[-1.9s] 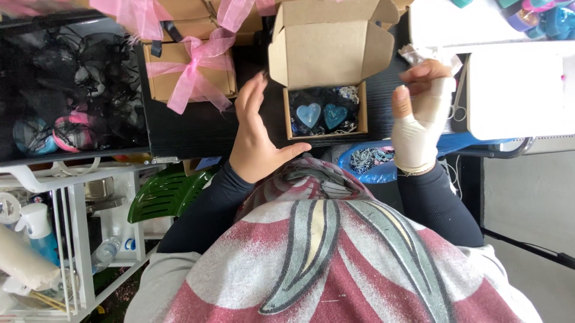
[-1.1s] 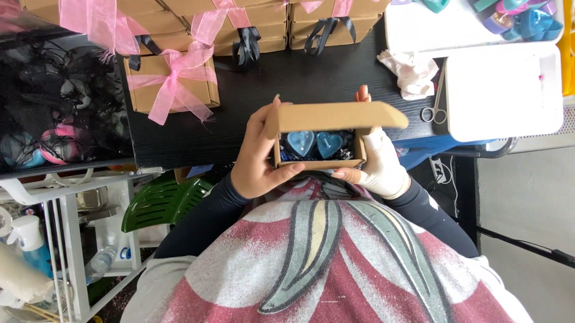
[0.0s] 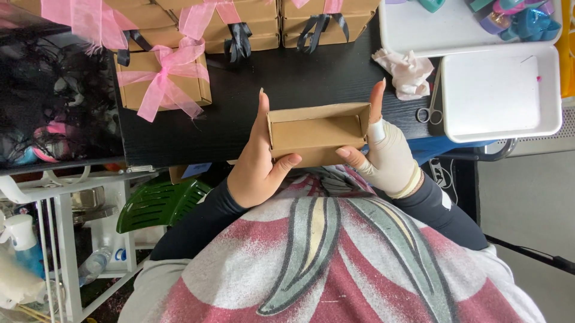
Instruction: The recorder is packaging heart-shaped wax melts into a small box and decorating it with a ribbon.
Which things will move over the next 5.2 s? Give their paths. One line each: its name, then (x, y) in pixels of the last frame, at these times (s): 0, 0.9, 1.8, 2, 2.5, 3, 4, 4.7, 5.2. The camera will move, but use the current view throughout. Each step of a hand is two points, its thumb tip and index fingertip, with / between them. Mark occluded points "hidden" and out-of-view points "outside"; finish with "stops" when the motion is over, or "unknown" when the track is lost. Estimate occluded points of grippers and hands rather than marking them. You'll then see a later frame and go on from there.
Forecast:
small brown cardboard box: (319, 136) (322, 134) (336, 109) stops
light blue satin ribbon: hidden hidden hidden hidden hidden hidden (372, 197) (301, 182) (296, 165)
left hand: (301, 157)/(260, 97) (307, 165)/(282, 95) (373, 196)/(386, 190) (372, 179)/(386, 166) (356, 178)/(374, 164) (353, 180)/(371, 163) (372, 217)/(382, 185) (307, 202)/(309, 152) (284, 166)/(285, 146)
right hand: (338, 149)/(384, 79) (356, 151)/(357, 151) (378, 196)/(380, 193) (386, 198)/(382, 199) (387, 170)/(389, 160) (400, 161)/(394, 162) (388, 214)/(389, 183) (312, 194)/(317, 188) (317, 169)/(325, 165)

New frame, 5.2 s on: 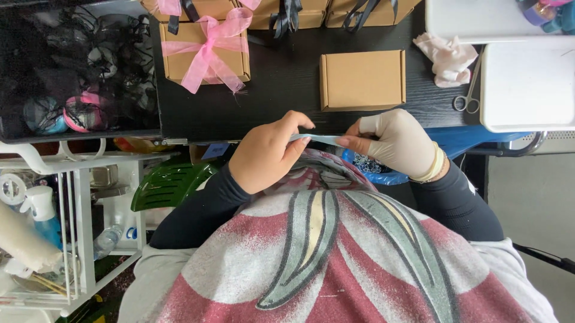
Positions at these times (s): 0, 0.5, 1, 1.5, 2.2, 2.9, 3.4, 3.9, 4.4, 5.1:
small brown cardboard box: (362, 81) (362, 81) (362, 81) (362, 81) (336, 81) (315, 129) (310, 148) (324, 109) stops
light blue satin ribbon: (319, 139) (328, 150) (329, 134) (282, 137) (299, 127) (278, 161) (352, 132) (362, 97) (358, 94) hidden
left hand: (306, 140)/(308, 119) (298, 155)/(301, 153) (298, 156)/(297, 109) (257, 138)/(259, 143) (282, 117)/(304, 122) (292, 129)/(307, 110) (296, 151)/(313, 124) (320, 103)/(298, 95) (289, 103)/(271, 74) (385, 118)/(428, 121)
right hand: (341, 144)/(348, 141) (358, 149)/(358, 146) (368, 116)/(393, 120) (375, 142)/(385, 106) (329, 130)/(371, 72) (351, 126)/(313, 101) (347, 146)/(335, 140) (371, 99)/(370, 103) (368, 88)/(369, 97) (357, 107)/(361, 71)

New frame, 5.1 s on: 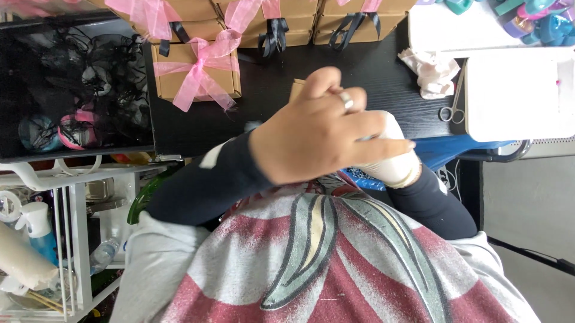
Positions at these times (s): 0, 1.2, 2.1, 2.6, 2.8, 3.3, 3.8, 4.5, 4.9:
small brown cardboard box: (297, 90) (306, 121) (307, 119) (306, 119) (306, 119) (316, 111) (319, 102) (315, 106) (315, 109)
light blue satin ribbon: hidden (355, 116) (364, 112) (366, 111) (366, 114) (356, 123) (345, 104) (320, 108) (322, 105)
left hand: (370, 136)/(410, 140) (315, 170)/(334, 100) (314, 166)/(340, 111) (313, 166)/(340, 113) (312, 166)/(337, 112) (326, 157)/(343, 105) (341, 144)/(349, 100) (326, 112)/(338, 80) (315, 107)/(314, 71)
right hand: (345, 124)/(349, 89) (408, 105)/(398, 103) (423, 101)/(425, 102) (442, 101)/(438, 109) (434, 105)/(436, 113) (465, 150)/(474, 114) (341, 160)/(335, 159) (352, 81)/(358, 73) (321, 98)/(329, 61)

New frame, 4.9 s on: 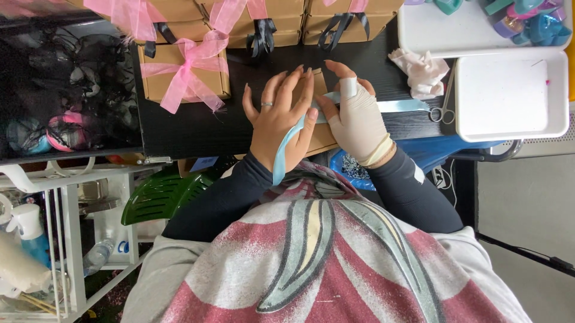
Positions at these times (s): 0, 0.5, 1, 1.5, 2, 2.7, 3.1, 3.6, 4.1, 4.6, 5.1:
small brown cardboard box: (314, 112) (321, 120) (327, 122) (328, 125) (329, 130) (351, 141) (344, 133) (336, 132) (336, 145) (373, 142) (325, 141)
light blue satin ribbon: (322, 108) (316, 117) (325, 118) (327, 123) (328, 129) (350, 140) (343, 133) (333, 134) (334, 146) (375, 139) (326, 135)
left hand: (314, 110)/(313, 74) (307, 115)/(307, 97) (310, 112)/(311, 96) (312, 115)/(314, 100) (313, 116)/(312, 105) (281, 132)/(280, 112) (286, 131)/(284, 119) (308, 142)/(300, 142) (303, 157)/(292, 149) (288, 162)/(288, 163) (266, 125)/(310, 122)
right hand: (320, 101)/(329, 64) (332, 112)/(348, 105) (349, 150)/(357, 138) (365, 137)/(360, 152) (357, 153)/(349, 169) (391, 145)/(389, 155) (384, 138)/(388, 139) (373, 137)/(377, 135) (376, 142)/(378, 150) (423, 130)/(439, 150) (376, 126)/(390, 147)

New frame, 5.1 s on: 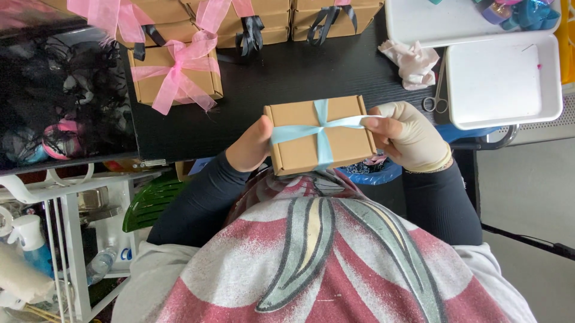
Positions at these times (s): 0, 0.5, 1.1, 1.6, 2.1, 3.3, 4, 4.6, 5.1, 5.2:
small brown cardboard box: (320, 135) (298, 142) (290, 150) (304, 123) (314, 113) (317, 113) (322, 127) (321, 122) stops
light blue satin ribbon: (321, 128) (298, 136) (292, 148) (305, 120) (316, 105) (312, 110) (313, 121) (314, 116) stops
left hand: (260, 120)/(304, 116) (236, 119)/(290, 117) (230, 134)/(278, 131) (289, 116)/(280, 88) (304, 102)/(290, 73) (273, 107)/(269, 97) (278, 107)/(273, 102) (320, 133)/(309, 111) (309, 122)/(315, 88) (310, 121)/(314, 81)
right hand: (371, 117)/(385, 139) (356, 138)/(336, 135) (343, 143)/(338, 148) (343, 124)/(360, 135) (345, 107)/(358, 121) (354, 97)/(350, 119) (361, 103)/(358, 127) (370, 113)/(382, 136) (356, 129)/(357, 144) (348, 139)/(350, 144)

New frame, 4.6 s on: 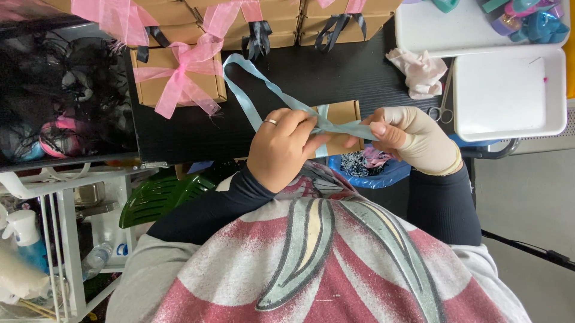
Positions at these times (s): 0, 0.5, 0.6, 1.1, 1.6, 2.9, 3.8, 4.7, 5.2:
small brown cardboard box: (325, 129) (322, 127) (323, 127) (325, 126) (329, 129) (326, 116) stops
light blue satin ribbon: (319, 124) (319, 124) (321, 120) (323, 117) (331, 120) (333, 120) (331, 113) (321, 117) (318, 117)
left hand: (324, 140)/(313, 118) (313, 128)/(320, 96) (314, 127)/(319, 88) (319, 137)/(320, 83) (318, 116)/(342, 93) (250, 147)/(260, 124) (305, 126)/(291, 129) (296, 151)/(285, 153) (281, 146)/(273, 151)
right hand: (376, 123)/(387, 145) (361, 138)/(361, 152) (353, 147)/(354, 152) (323, 146)/(337, 131) (344, 180)/(351, 170) (410, 110)/(381, 130) (371, 126)/(347, 116) (333, 135)/(323, 116) (329, 137)/(319, 118)

